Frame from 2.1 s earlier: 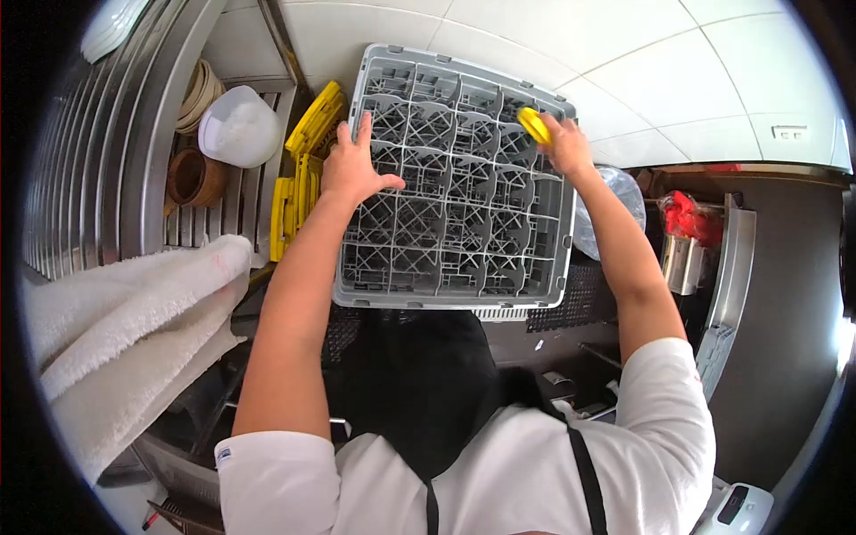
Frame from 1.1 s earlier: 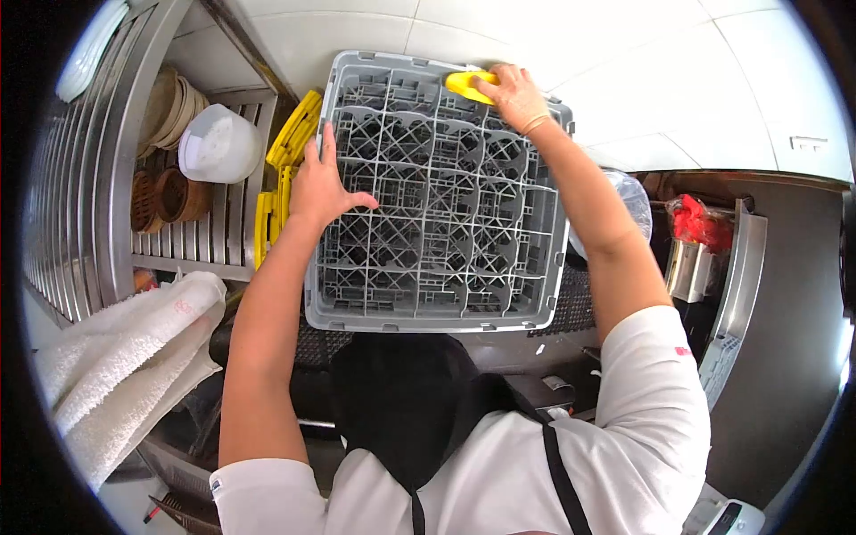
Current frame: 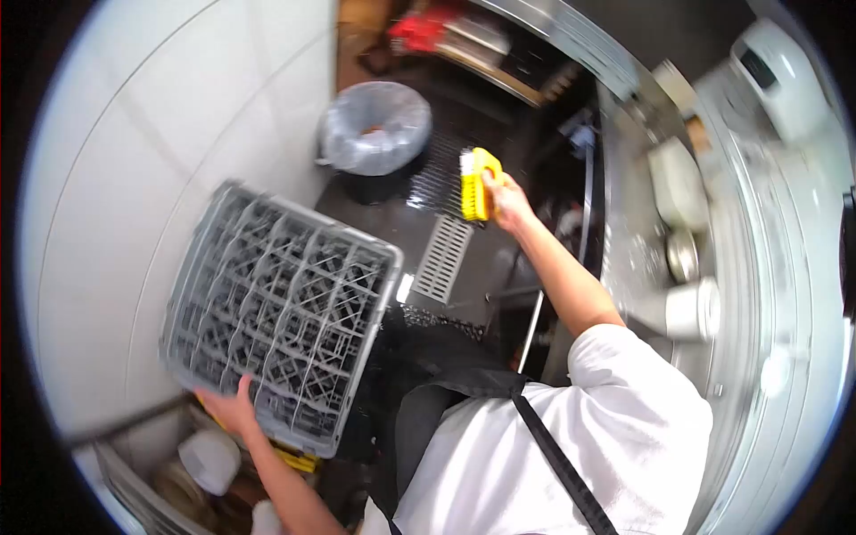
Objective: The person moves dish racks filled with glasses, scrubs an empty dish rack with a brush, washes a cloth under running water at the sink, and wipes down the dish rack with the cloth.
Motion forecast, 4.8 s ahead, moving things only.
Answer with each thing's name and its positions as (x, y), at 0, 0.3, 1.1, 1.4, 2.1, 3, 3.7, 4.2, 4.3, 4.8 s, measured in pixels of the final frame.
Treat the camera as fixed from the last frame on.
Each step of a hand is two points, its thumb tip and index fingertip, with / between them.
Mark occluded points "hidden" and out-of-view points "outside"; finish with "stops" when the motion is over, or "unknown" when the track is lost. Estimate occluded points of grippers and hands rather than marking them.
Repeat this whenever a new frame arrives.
yellow scrub brush: (477, 183) (632, 273) (655, 245) hidden hidden hidden hidden hidden hidden hidden
light blue cleaning cloth: hidden (596, 141) (586, 131) (583, 134) (408, 120) (197, 493) hidden hidden hidden (177, 469)
left hand: (241, 377)/(195, 387) (228, 374)/(192, 389) (315, 280)/(285, 287) (336, 265)/(313, 261) (333, 406)/(322, 439) (227, 480)/(217, 488) (204, 451)/(202, 452) (203, 443)/(205, 445) (201, 445)/(202, 447) (171, 489)/(161, 470)
right hand: (484, 172)/(482, 173) (634, 263)/(638, 265) (584, 149)/(587, 137) (592, 127)/(585, 138) (415, 111)/(402, 115) (177, 472)/(171, 462) (355, 251)/(358, 253) (351, 276)/(360, 277) (355, 285)/(363, 284) (219, 379)/(224, 385)

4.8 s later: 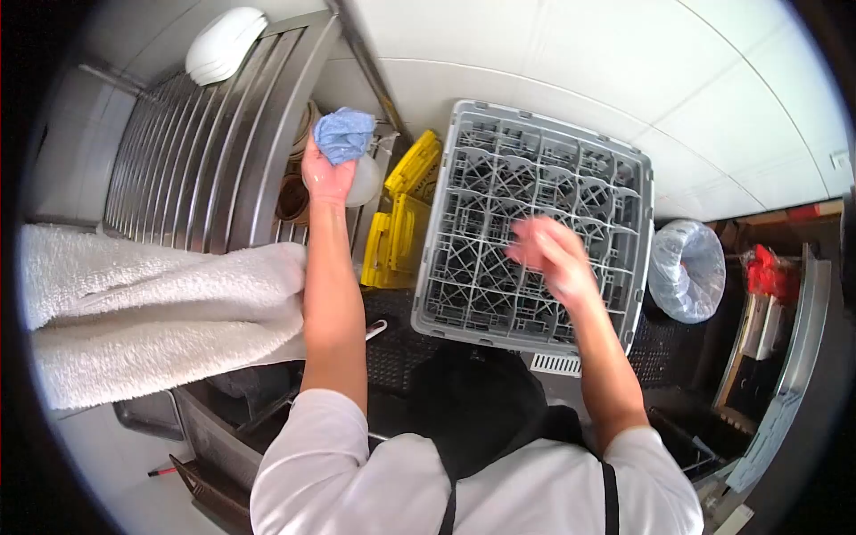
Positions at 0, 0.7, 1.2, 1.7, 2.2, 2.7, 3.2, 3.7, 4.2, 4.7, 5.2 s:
light blue cleaning cloth: (344, 135) (550, 164) (550, 163) (551, 162) (554, 171) (559, 172) (558, 157) (555, 150) (560, 149) (499, 163) (501, 160)
left hand: (313, 127)/(336, 113) (476, 177)/(458, 148) (450, 173)/(456, 149) (451, 165)/(456, 147) (450, 166)/(458, 146) (452, 164)/(459, 146) stops
right hand: (538, 230)/(518, 227) (548, 170)/(551, 164) (562, 175)/(558, 170) (569, 175)/(558, 168) (571, 179)/(566, 168) (575, 179)/(574, 165) (564, 157)/(567, 146) (565, 148)/(568, 144) (560, 176)/(546, 145) (510, 164)/(504, 153) (510, 163)/(507, 158)

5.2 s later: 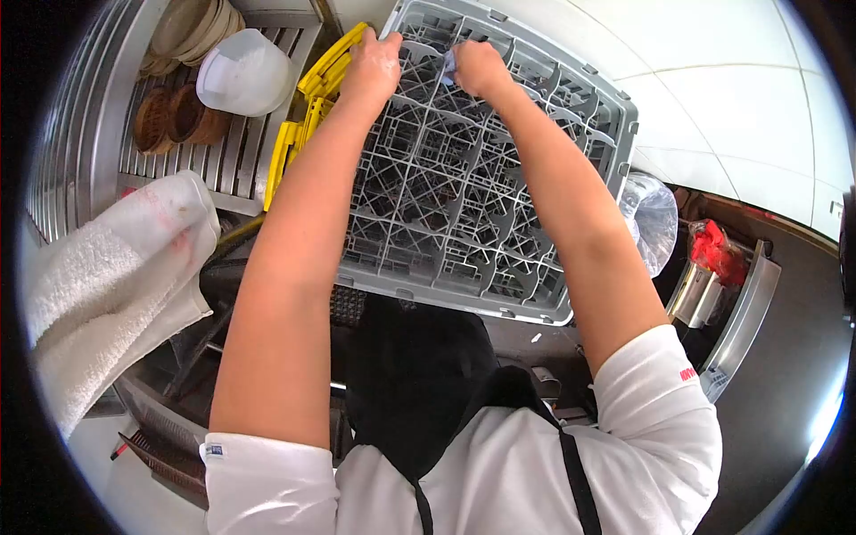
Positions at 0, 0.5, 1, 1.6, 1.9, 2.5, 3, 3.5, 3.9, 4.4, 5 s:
light blue cleaning cloth: (451, 66) (451, 67) (467, 71) (529, 91) (515, 87) (591, 112) (589, 170) (572, 187) (567, 226) (564, 237) (345, 75)
left hand: (385, 55)/(392, 44) (391, 55)/(398, 40) (392, 50)/(398, 39) (390, 54)/(398, 40) (387, 55)/(395, 41) (564, 116)/(545, 98) (594, 151)/(598, 154) (559, 138)/(571, 154) (281, 92)/(284, 100) (568, 257)/(576, 220) (329, 71)/(341, 64)
right hand: (462, 70)/(459, 64) (471, 71)/(466, 65) (484, 77)/(477, 68) (549, 103)/(540, 94) (527, 96)/(522, 88) (600, 101)/(601, 91) (623, 153)/(582, 156) (582, 208)/(585, 186) (590, 208)/(576, 200) (582, 226)/(567, 213) (615, 280)/(592, 233)

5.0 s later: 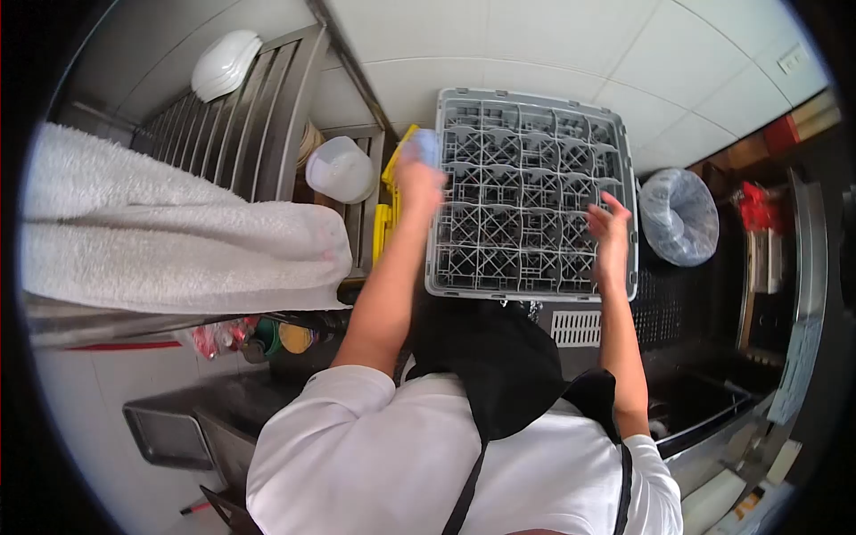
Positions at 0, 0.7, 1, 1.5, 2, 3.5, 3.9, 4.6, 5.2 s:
light blue cleaning cloth: (425, 147) (554, 149) (677, 271) (640, 514) outside outside outside outside outside
left hand: (416, 145)/(420, 142) (557, 153)/(556, 138) (688, 268)/(679, 275) (643, 519)/(652, 511) outside outside outside outside outside
right hand: (626, 209)/(603, 195) (629, 492)/(627, 492) outside outside outside outside outside outside outside

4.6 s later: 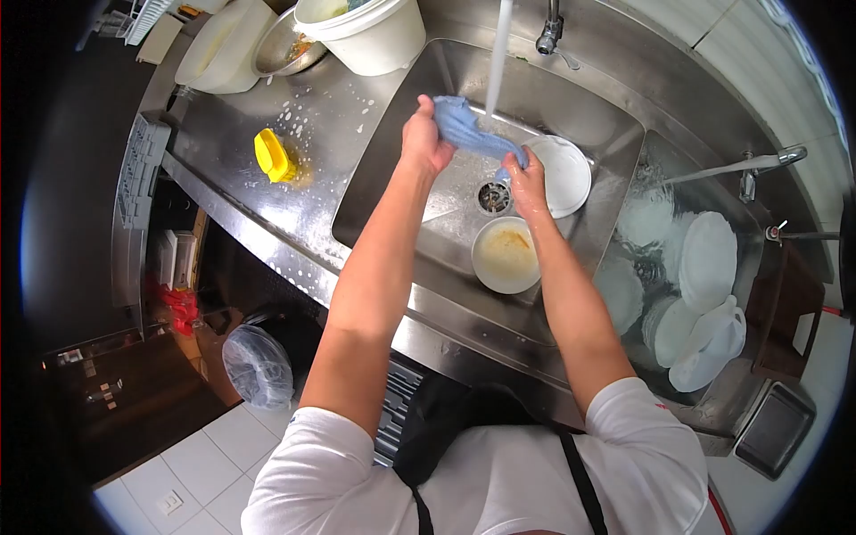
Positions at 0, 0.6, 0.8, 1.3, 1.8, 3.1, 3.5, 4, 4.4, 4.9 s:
light blue cleaning cloth: (471, 132) (478, 141) (503, 137) (474, 172) (490, 177) (467, 154) (455, 188) (453, 209) (315, 247) (311, 459)
left hand: (423, 95)/(453, 99) (475, 128)/(489, 134) (470, 130)/(480, 142) (454, 107)/(463, 119) (474, 127)/(491, 124) (449, 153)/(471, 154) (465, 209)/(454, 218) (458, 216)/(449, 209) (341, 273)/(330, 256) (323, 462)/(308, 450)
right hand: (501, 154)/(505, 150) (460, 137)/(477, 144) (495, 123)/(501, 134) (467, 165)/(464, 169) (473, 137)/(473, 124) (484, 141)/(437, 134) (442, 148)/(440, 170) (438, 157)/(439, 169) (533, 205)/(497, 166) (305, 465)/(298, 458)

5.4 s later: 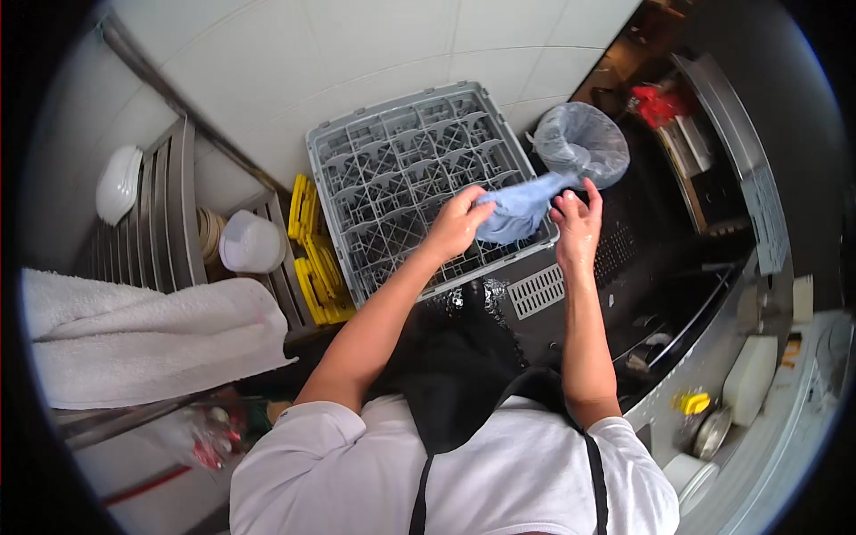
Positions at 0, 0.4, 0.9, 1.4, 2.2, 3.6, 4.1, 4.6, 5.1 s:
light blue cleaning cloth: (519, 209) (479, 190) (387, 190) (228, 226) (227, 228) (390, 120) stops
left hand: (493, 207)/(495, 204) (487, 192)/(487, 180) (360, 245)/(327, 238) (349, 244)/(330, 237) (349, 244)/(328, 236) (336, 193)/(307, 189) (336, 192)/(312, 190) stops
right hand: (563, 195)/(572, 184) (488, 171)/(475, 176) (386, 166)/(375, 173) (224, 212)/(222, 215) (208, 212)/(222, 234) (393, 102)/(388, 104) (398, 109)/(398, 107) (403, 107)/(401, 105) (394, 109)/(391, 109)

